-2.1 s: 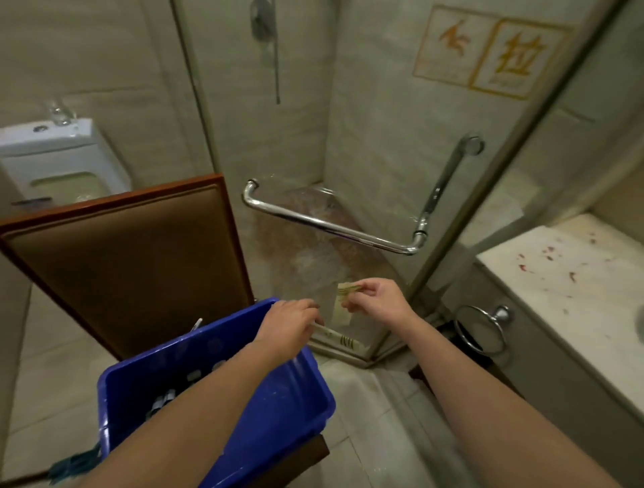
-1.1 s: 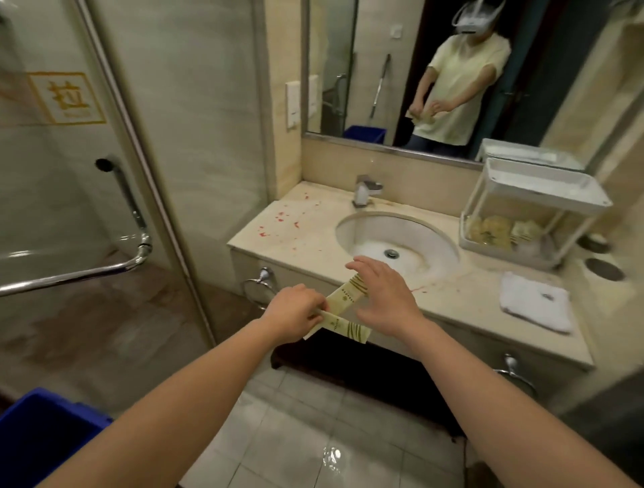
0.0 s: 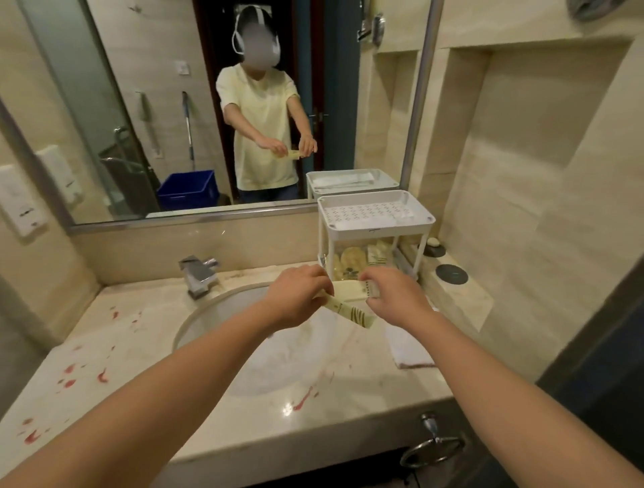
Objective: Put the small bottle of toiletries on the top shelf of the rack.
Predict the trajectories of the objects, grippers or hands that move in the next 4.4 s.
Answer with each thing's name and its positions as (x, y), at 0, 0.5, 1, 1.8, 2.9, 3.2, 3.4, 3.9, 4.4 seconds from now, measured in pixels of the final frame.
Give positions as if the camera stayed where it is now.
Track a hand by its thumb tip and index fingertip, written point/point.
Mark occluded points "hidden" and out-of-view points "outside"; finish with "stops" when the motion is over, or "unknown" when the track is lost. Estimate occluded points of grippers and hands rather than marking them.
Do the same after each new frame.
pale yellow striped packet: (347, 311) (366, 226) (351, 191) (367, 213) (360, 224) (361, 220) (361, 220) (361, 220) hidden
pale yellow striped packet: (349, 290) (373, 212) (365, 202) (376, 216) hidden hidden hidden hidden hidden
left hand: (328, 296)/(332, 290) (349, 210)/(355, 208) (337, 184)/(343, 179) (354, 202)/(356, 202) (356, 215)/(354, 215) (328, 213)/(325, 207) (294, 224)/(288, 214) (171, 349)/(155, 330) outside
right hand: (370, 296)/(359, 278) (397, 216)/(385, 202) (390, 203)/(379, 194) (388, 202)/(382, 198) (369, 210)/(364, 211) (342, 208)/(334, 202) (311, 219)/(302, 209) (204, 325)/(181, 306) outside

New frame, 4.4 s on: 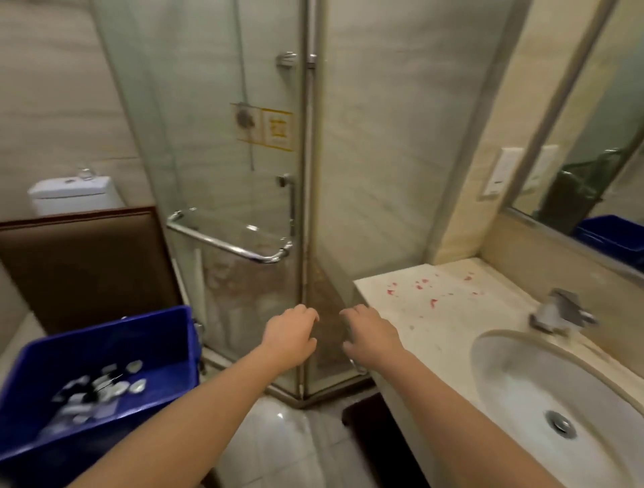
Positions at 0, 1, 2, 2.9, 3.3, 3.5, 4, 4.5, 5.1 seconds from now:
small dark bottle with beige label: hidden hidden (90, 413) (90, 413) (90, 413) (94, 414) (92, 406) (77, 399) (80, 401)
left hand: (316, 334)/(316, 315) (88, 366)/(83, 353) (56, 389)/(48, 383) (72, 417)/(78, 406) (80, 420)/(94, 404) (81, 421)/(96, 406) (89, 411)/(87, 405) (79, 399)/(77, 406) (83, 401)/(81, 408)
right hand: (344, 337)/(341, 310) (120, 344)/(109, 324) (102, 352)/(94, 348) (113, 387)/(113, 381) (118, 388)/(118, 384) (117, 386)/(118, 381) (108, 379)/(106, 375) (102, 375)/(98, 375) (104, 385)/(106, 379)

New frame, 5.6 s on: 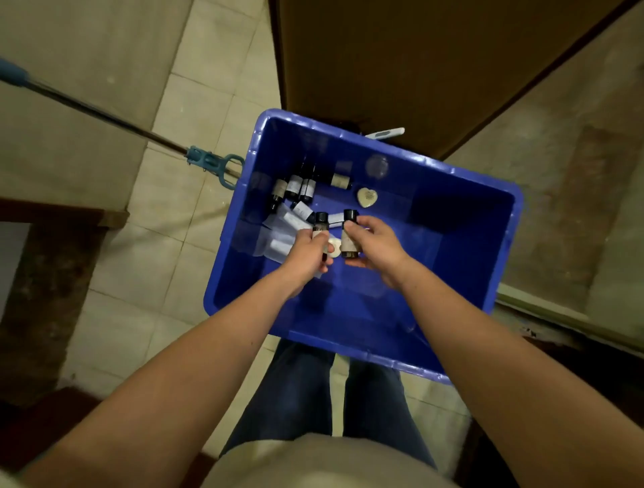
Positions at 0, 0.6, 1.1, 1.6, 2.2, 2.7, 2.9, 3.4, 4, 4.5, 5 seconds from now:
small dark bottle with beige label: (320, 231) (421, 257) (590, 418) outside hidden hidden hidden hidden hidden outside outside
small dark bottle with beige label: (350, 238) (457, 285) (630, 469) outside hidden hidden hidden hidden hidden outside outside
left hand: (323, 232)/(324, 234) (436, 236)/(436, 234) (643, 416)/(627, 407) outside unknown
right hand: (345, 223)/(345, 223) (477, 266)/(471, 261) outside outside unknown

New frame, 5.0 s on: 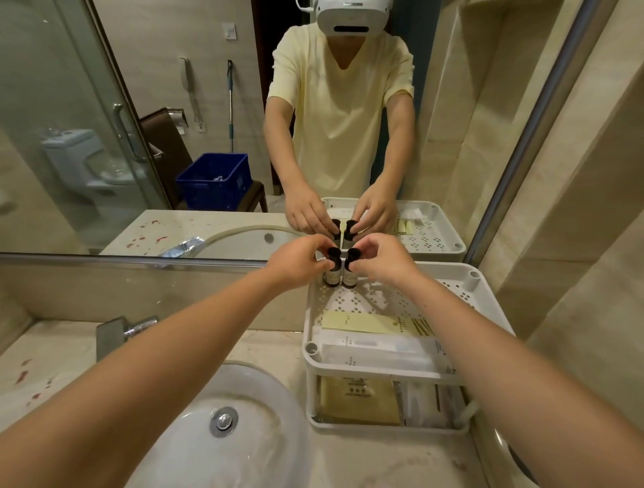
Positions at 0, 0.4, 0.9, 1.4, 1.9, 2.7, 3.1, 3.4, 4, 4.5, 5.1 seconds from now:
left hand: (334, 261)/(336, 246) (329, 256)/(331, 238) (321, 260)/(319, 233) (258, 304)/(249, 264) (77, 446)/(67, 399) outside unknown
right hand: (349, 266)/(352, 253) (347, 260)/(349, 249) (347, 259)/(353, 231) (291, 304)/(289, 266) (123, 435)/(128, 382) outside unknown

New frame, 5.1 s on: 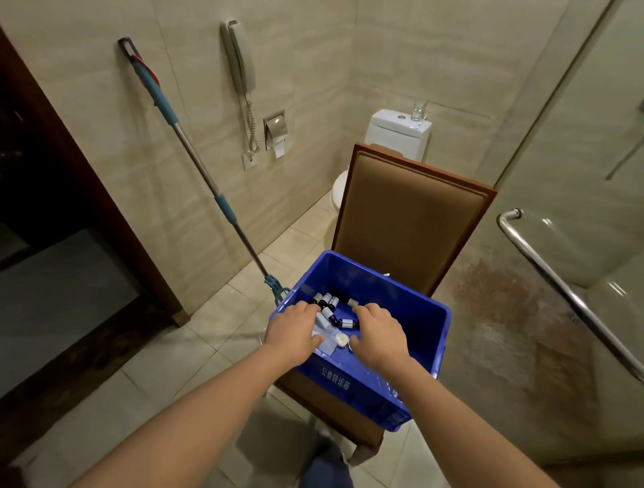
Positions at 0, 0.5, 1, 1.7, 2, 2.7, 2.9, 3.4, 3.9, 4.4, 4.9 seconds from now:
small dark bottle with beige label: (317, 298) (317, 298) (317, 298) hidden hidden hidden (324, 325) (337, 309) (345, 291) (373, 313) (474, 405)
small dark bottle with beige label: (352, 303) (352, 303) (352, 303) hidden hidden (345, 324) (346, 326) (356, 318) (370, 324) (408, 370) (507, 473)
left hand: (324, 331)/(320, 307) (332, 301)/(328, 284) (328, 306)/(326, 292) (318, 309)/(324, 288) (312, 322)/(320, 296) (311, 318)/(313, 306) (325, 312)/(319, 310) (335, 305)/(338, 305) (344, 286)/(355, 297) (375, 316)/(384, 317) (489, 403)/(486, 394)
right hand: (353, 331)/(353, 306) (354, 302)/(353, 288) (350, 306)/(348, 296) (347, 311)/(341, 301) (347, 315)/(347, 302) (345, 322)/(344, 321) (344, 324)/(350, 319) (358, 304)/(358, 310) (371, 303)/(367, 308) (398, 336)/(394, 346) (502, 441)/(521, 448)

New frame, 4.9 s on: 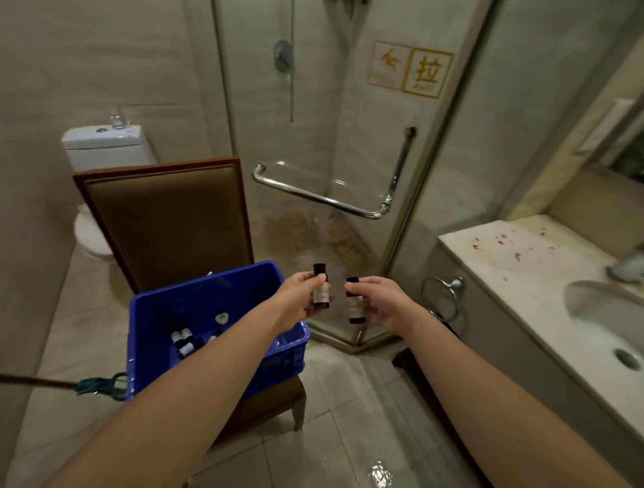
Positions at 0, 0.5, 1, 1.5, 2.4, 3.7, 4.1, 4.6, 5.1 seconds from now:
small dark bottle with beige label: (321, 288) (468, 303) outside outside outside outside outside outside outside
small dark bottle with beige label: (355, 302) (500, 313) outside outside outside outside outside outside outside
left hand: (324, 278)/(321, 277) (477, 290)/(472, 287) outside outside outside outside outside outside outside
right hand: (342, 288)/(350, 284) (496, 299)/(493, 293) outside outside outside outside outside outside outside

